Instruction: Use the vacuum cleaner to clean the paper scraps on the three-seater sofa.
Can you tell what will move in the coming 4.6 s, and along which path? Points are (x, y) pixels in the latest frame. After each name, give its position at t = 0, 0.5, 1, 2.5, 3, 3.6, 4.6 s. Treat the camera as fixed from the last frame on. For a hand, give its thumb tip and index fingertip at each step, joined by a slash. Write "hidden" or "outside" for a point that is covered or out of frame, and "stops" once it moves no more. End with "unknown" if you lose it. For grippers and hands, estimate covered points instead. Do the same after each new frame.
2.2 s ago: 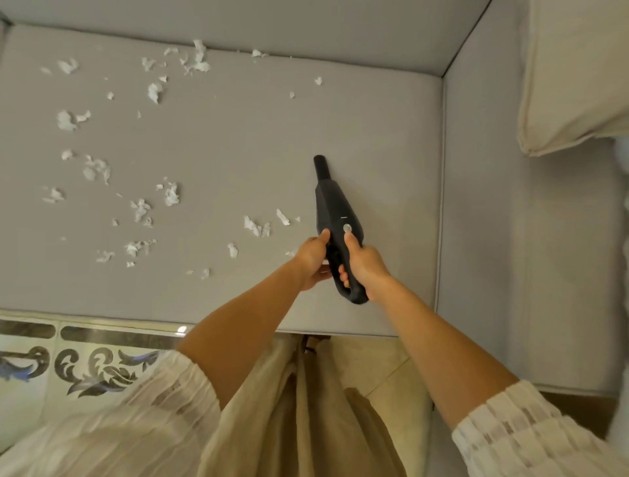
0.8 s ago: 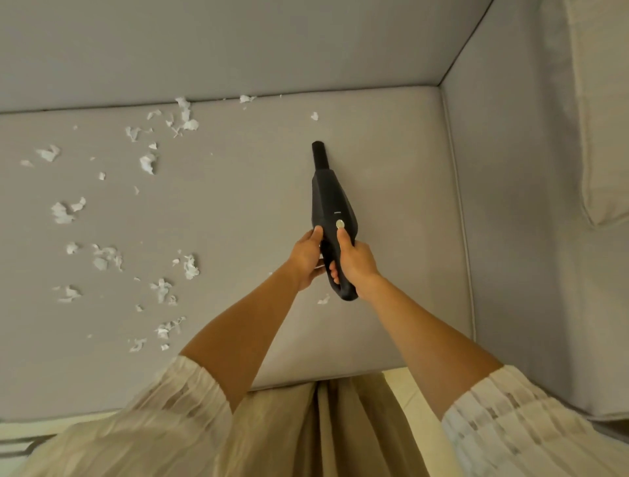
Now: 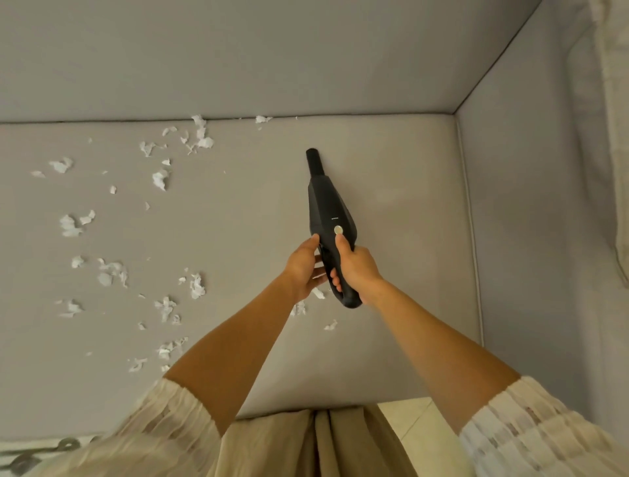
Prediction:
black handheld vacuum cleaner: (331, 220) (316, 171) (359, 207) (285, 173) (275, 175) (262, 179) (302, 286)
left hand: (318, 237)/(329, 243) (302, 180)/(316, 190) (344, 215)/(357, 225) (273, 181)/(288, 193) (260, 184)/(275, 198) (245, 185)/(258, 200) (294, 299)/(308, 305)
right hand: (338, 233)/(328, 262) (320, 172)/(314, 204) (363, 218)/(351, 242) (293, 179)/(289, 210) (281, 180)/(277, 213) (266, 184)/(263, 211) (310, 294)/(309, 322)

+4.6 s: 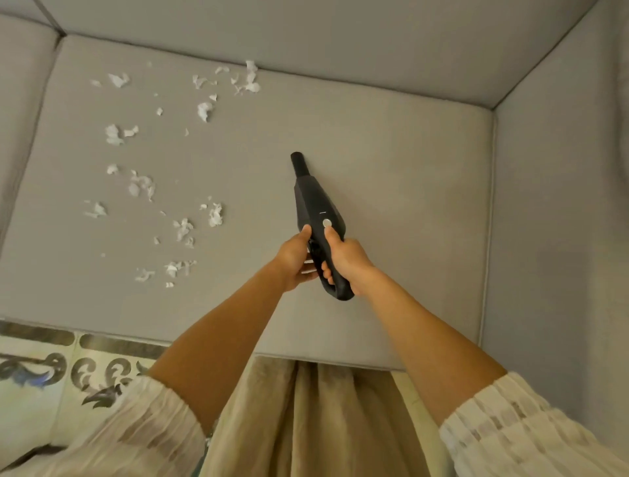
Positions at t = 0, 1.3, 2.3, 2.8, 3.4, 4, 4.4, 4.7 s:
black handheld vacuum cleaner: (319, 217) (371, 425) (341, 427) (308, 405) (299, 432) (246, 398) (293, 430) (310, 395)
left hand: (309, 227)/(320, 240) (361, 432)/(373, 444) (332, 444)/(347, 444) (299, 415)/(316, 423) (296, 448)/(310, 445) (241, 409)/(255, 417) (283, 446)/(294, 448) (298, 404)/(312, 420)
right hand: (326, 225)/(318, 255) (382, 443)/(371, 473) (349, 445)/(344, 463) (315, 413)/(313, 443) (312, 452)/outside (256, 409)/(256, 439) (303, 454)/outside (319, 416)/(305, 438)

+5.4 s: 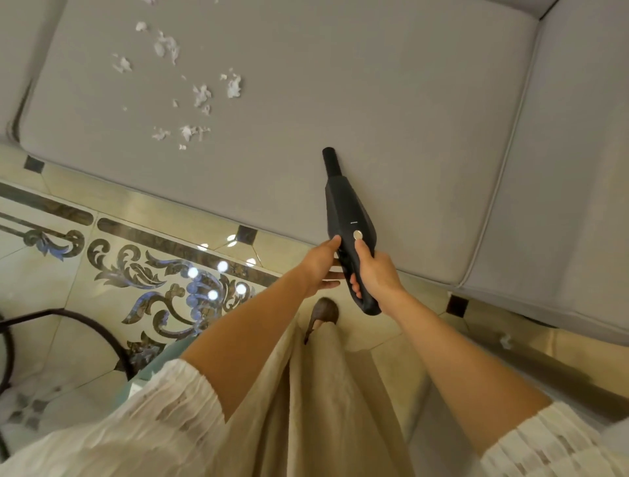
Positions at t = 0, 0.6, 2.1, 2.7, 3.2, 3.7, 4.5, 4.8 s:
black handheld vacuum cleaner: (349, 224) (272, 180) (189, 227) (170, 185) (189, 211) (129, 150) (186, 169) (158, 143)
left hand: (338, 236)/(346, 247) (260, 195)/(274, 207) (182, 243)/(199, 252) (162, 192)/(176, 210) (178, 223)/(198, 232) (118, 162)/(145, 175) (179, 180)/(199, 191) (147, 155)/(173, 168)
right hand: (358, 236)/(347, 267) (277, 190)/(275, 222) (193, 241)/(195, 274) (173, 196)/(167, 229) (194, 224)/(188, 260) (131, 156)/(143, 189) (197, 176)/(206, 215) (160, 145)/(175, 182)

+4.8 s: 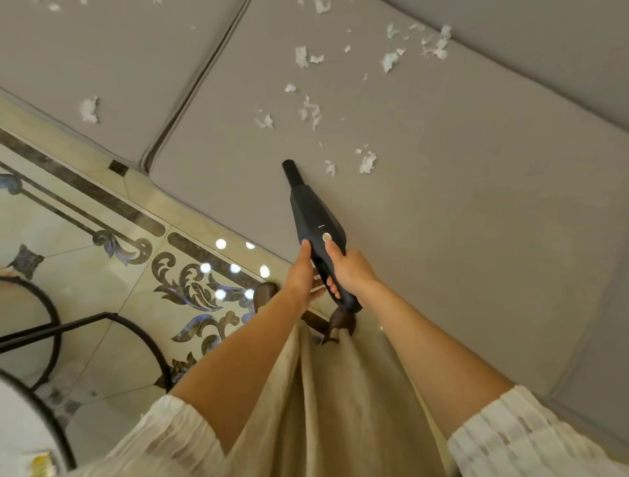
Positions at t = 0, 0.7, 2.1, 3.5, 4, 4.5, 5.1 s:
black handheld vacuum cleaner: (319, 230) (252, 150) (293, 244) (352, 258) (340, 198) (316, 232) (314, 164)
left hand: (307, 240)/(325, 254) (240, 159)/(258, 177) (284, 251)/(291, 266) (346, 260)/(350, 280) (334, 202)/(335, 220) (312, 238)/(309, 250) (308, 168)/(311, 187)
right hand: (326, 237)/(324, 269) (255, 153)/(252, 188) (295, 261)/(278, 287) (351, 274)/(333, 295) (335, 212)/(317, 231) (318, 247)/(296, 272) (317, 177)/(296, 204)

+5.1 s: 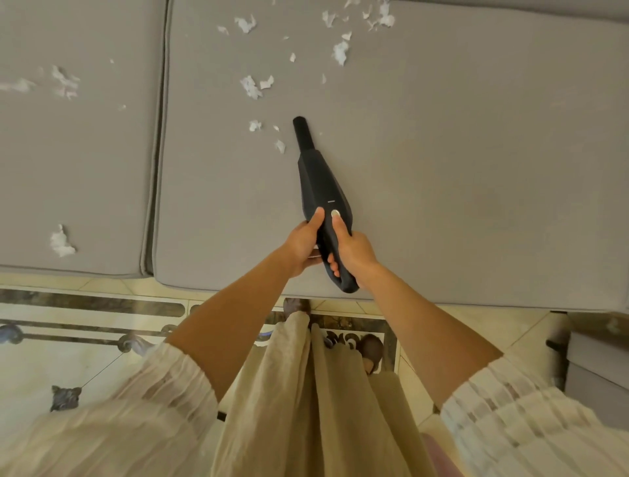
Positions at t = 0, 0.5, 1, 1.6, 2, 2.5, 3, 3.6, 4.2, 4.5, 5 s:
black handheld vacuum cleaner: (325, 202) (339, 210) (303, 194) (331, 249) (297, 188) (305, 207) (281, 122) (346, 149) (335, 97) (383, 144) (376, 112)
left hand: (323, 210)/(330, 224) (339, 219)/(341, 233) (301, 204)/(313, 217) (330, 257)/(340, 269) (292, 191)/(306, 211) (301, 212)/(314, 231) (272, 135)/(286, 151) (342, 163)/(341, 168) (327, 106)/(333, 123) (379, 149)/(374, 166) (371, 117)/(368, 139)
right hand: (335, 214)/(326, 249) (352, 220)/(345, 261) (313, 201)/(311, 242) (344, 257)/(341, 296) (304, 192)/(299, 229) (315, 214)/(307, 256) (283, 123)/(276, 164) (354, 151)/(344, 194) (340, 99)/(330, 142) (393, 147)/(381, 188) (383, 114)/(372, 156)

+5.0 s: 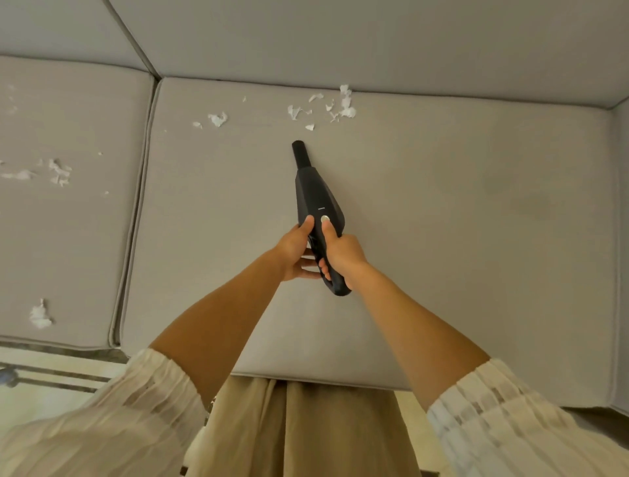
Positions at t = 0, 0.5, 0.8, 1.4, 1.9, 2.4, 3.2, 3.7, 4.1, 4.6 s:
black handheld vacuum cleaner: (320, 212) (342, 222) (312, 192) (329, 184) (299, 170) (340, 180) (351, 145) (414, 173) (336, 166) (247, 136)
left hand: (313, 219)/(317, 233) (338, 231)/(341, 241) (306, 201)/(311, 213) (323, 190)/(327, 204) (287, 177)/(295, 192) (330, 185)/(335, 199) (347, 152)/(351, 169) (413, 177)/(416, 199) (335, 171)/(340, 192) (243, 143)/(257, 161)
right hand: (324, 218)/(317, 252) (350, 227)/(344, 259) (315, 197)/(311, 229) (334, 190)/(325, 221) (298, 175)/(291, 207) (343, 186)/(331, 217) (355, 144)/(352, 181) (424, 173)/(423, 214) (344, 162)/(348, 203) (250, 134)/(253, 174)

